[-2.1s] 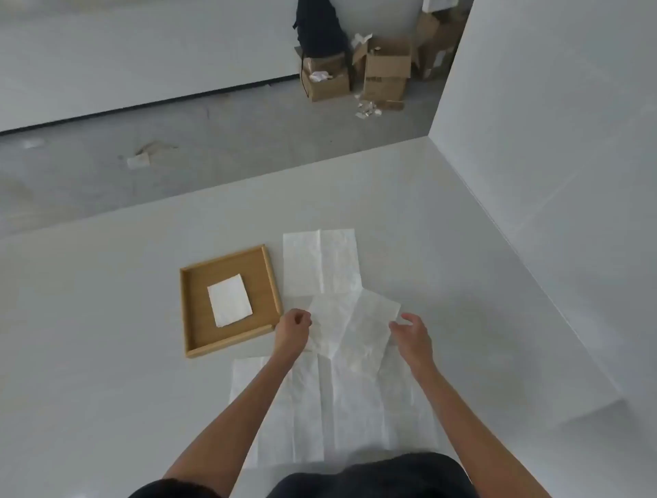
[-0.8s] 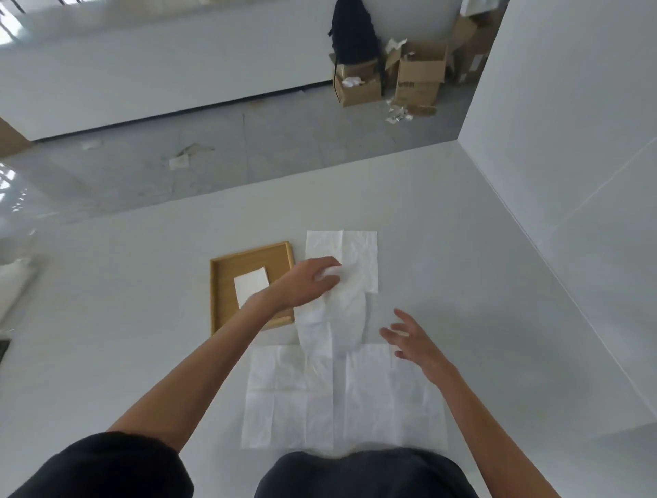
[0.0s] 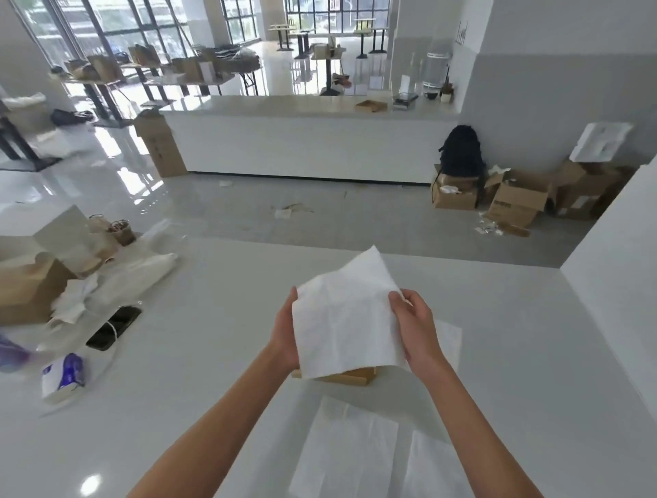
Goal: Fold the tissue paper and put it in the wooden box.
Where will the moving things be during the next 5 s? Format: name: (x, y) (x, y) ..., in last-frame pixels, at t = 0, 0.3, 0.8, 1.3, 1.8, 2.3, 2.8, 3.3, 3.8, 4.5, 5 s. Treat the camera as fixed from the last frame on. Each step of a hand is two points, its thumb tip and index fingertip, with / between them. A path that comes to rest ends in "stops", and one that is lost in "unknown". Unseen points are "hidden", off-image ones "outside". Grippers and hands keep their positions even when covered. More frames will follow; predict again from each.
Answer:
white tissue paper: (347, 316) (337, 313) (299, 234) (267, 185) (254, 172) (257, 167) (264, 155) (265, 185) (266, 162) (263, 172) (276, 178)
left hand: (300, 287)/(338, 297) (311, 295)/(323, 290) (254, 230)/(267, 178) (223, 156)/(232, 142) (207, 143)/(218, 142) (211, 127)/(217, 140) (212, 124)/(219, 127) (264, 167)/(271, 131) (253, 138)/(264, 135) (226, 135)/(233, 128) (247, 173)/(256, 160)
right hand: (391, 294)/(386, 297) (384, 290)/(386, 281) (356, 216)/(374, 183) (321, 146)/(318, 115) (292, 143)/(294, 118) (313, 142)/(320, 138) (319, 128)/(324, 122) (269, 135)/(263, 137) (295, 123)/(300, 135) (288, 134)/(270, 122) (302, 120)/(286, 125)

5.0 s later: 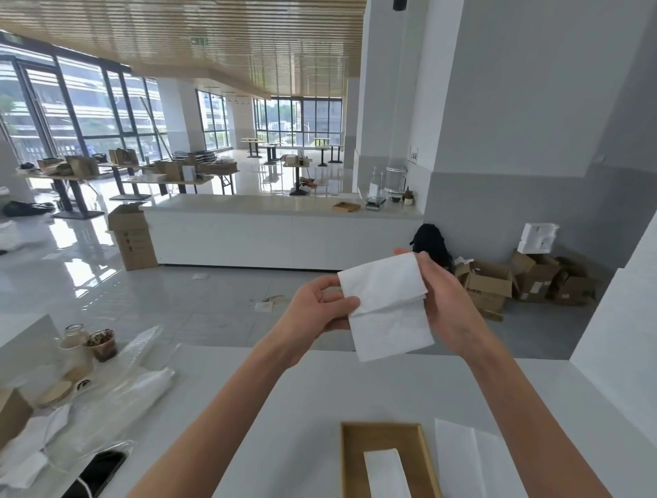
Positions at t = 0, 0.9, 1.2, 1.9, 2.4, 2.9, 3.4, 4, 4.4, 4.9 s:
white tissue paper: (387, 306) (385, 305) (380, 309) (377, 316) (389, 386) (388, 473) (385, 477) (385, 475) (384, 469) (384, 469)
white tissue paper: (477, 462) (477, 462) (477, 462) (477, 462) (477, 462) (477, 462) (477, 462) (477, 462) (477, 462) (478, 478)
left hand: (358, 302)/(358, 286) (347, 297)/(356, 290) (340, 273)/(365, 286) (357, 301)/(366, 306) (376, 387)/(372, 390) (381, 480)/(378, 482) (375, 473)/(368, 474) (381, 491)/(371, 460) (430, 453)/(427, 445) (479, 454)/(474, 438)
right hand: (418, 254)/(392, 255) (403, 305)/(395, 304) (413, 310)/(393, 311) (397, 301)/(399, 271) (395, 391)/(413, 357) (397, 476)/(408, 439) (400, 470)/(406, 465) outside/(399, 466) (499, 471)/(502, 467) (527, 496)/(528, 495)

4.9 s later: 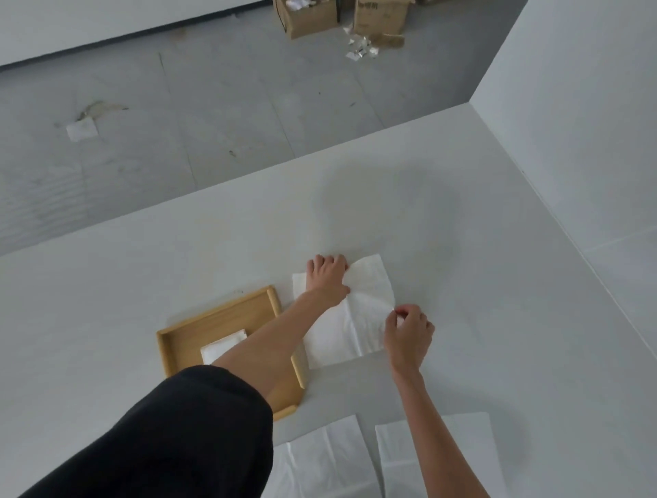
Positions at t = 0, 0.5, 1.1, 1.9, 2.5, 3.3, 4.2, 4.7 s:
white tissue paper: (346, 313) (324, 321) outside hidden hidden hidden hidden hidden
left hand: (348, 286)/(342, 266) (314, 285)/(314, 273) unknown
right hand: (395, 317)/(397, 314) (402, 300)/(407, 274) unknown

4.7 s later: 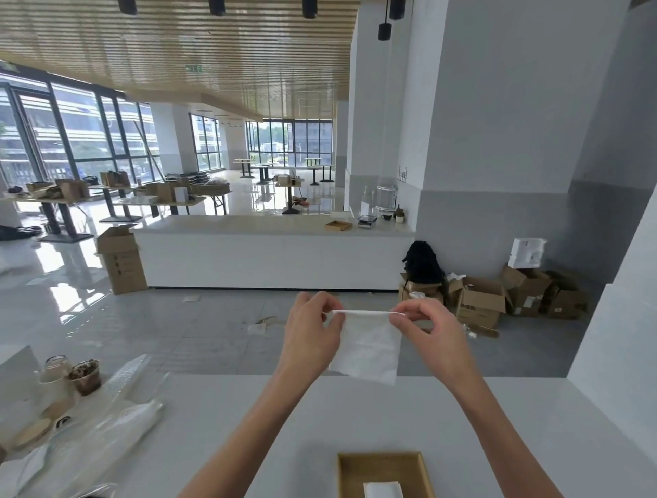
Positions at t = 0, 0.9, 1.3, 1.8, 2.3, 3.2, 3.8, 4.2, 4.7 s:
white tissue paper: (368, 344) (383, 337) (381, 320) (389, 318) (381, 325) (386, 473) outside stops
left hand: (338, 313)/(342, 311) (366, 334)/(365, 311) (348, 321)/(359, 309) (355, 305)/(363, 309) (361, 322)/(368, 311) (374, 497)/(373, 493) outside outside outside
right hand: (393, 315)/(393, 313) (392, 326)/(390, 302) (400, 319)/(398, 308) (417, 300)/(411, 294) (413, 306)/(411, 279) (395, 455)/(391, 448) (408, 474)/(407, 466) outside/(411, 490) (401, 494)/(411, 483)

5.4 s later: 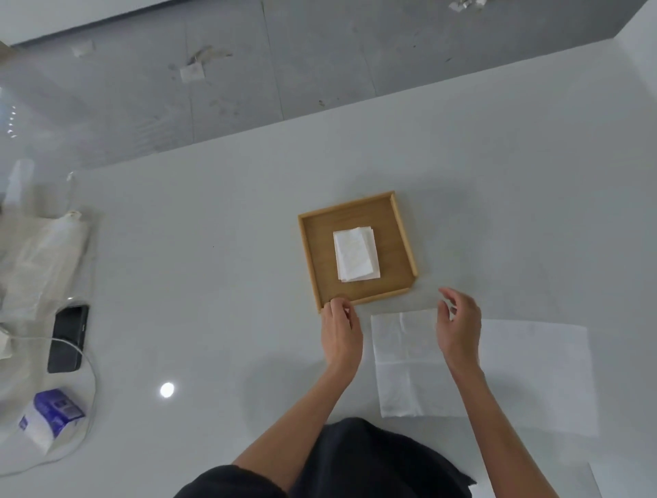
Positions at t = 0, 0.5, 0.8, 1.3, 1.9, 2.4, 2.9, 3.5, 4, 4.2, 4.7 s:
white tissue paper: (421, 363) (422, 369) (422, 367) (416, 367) (411, 371) (409, 362) (404, 323) (418, 44) hidden hidden hidden
left hand: (346, 308)/(350, 311) (384, 360)/(375, 362) (386, 362)/(377, 362) (386, 359)/(377, 365) (375, 357)/(371, 355) (375, 349)/(365, 346) (360, 322)/(347, 301) (266, 68)/outside unknown
right hand: (443, 305)/(442, 291) (446, 363)/(458, 336) (457, 357)/(455, 329) (449, 357)/(448, 335) (444, 347)/(447, 344) (445, 346)/(448, 348) (443, 311)/(446, 293) outside unknown

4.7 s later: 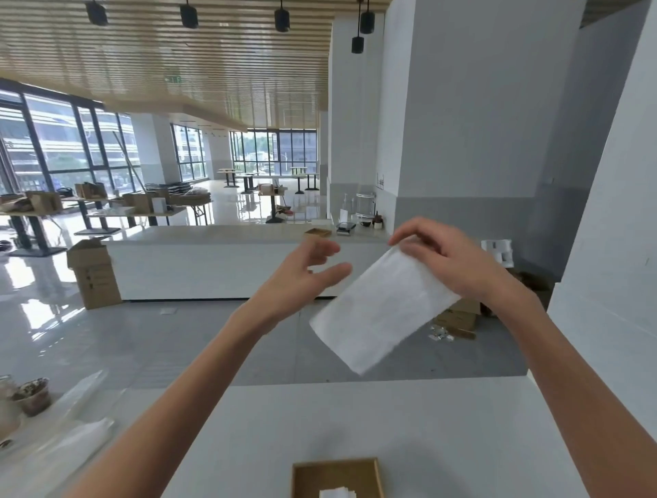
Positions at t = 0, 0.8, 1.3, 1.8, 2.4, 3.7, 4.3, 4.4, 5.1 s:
white tissue paper: (383, 306) (407, 317) (370, 313) (385, 313) (393, 308) (388, 308) (385, 323) (388, 331) (382, 323)
left hand: (347, 263)/(340, 251) (381, 286)/(390, 279) (347, 285)/(356, 271) (339, 290)/(344, 297) (361, 298)/(367, 276) (344, 302)/(365, 302) (378, 317)/(393, 314) (380, 322)/(394, 321) (374, 320)/(385, 299)
right hand: (402, 243)/(390, 247) (368, 248)/(344, 229) (385, 287)/(374, 278) (402, 282)/(408, 286) (442, 255)/(406, 264) (406, 298)/(398, 290) (390, 298)/(388, 264) (396, 290)/(389, 267) (401, 300)/(401, 308)

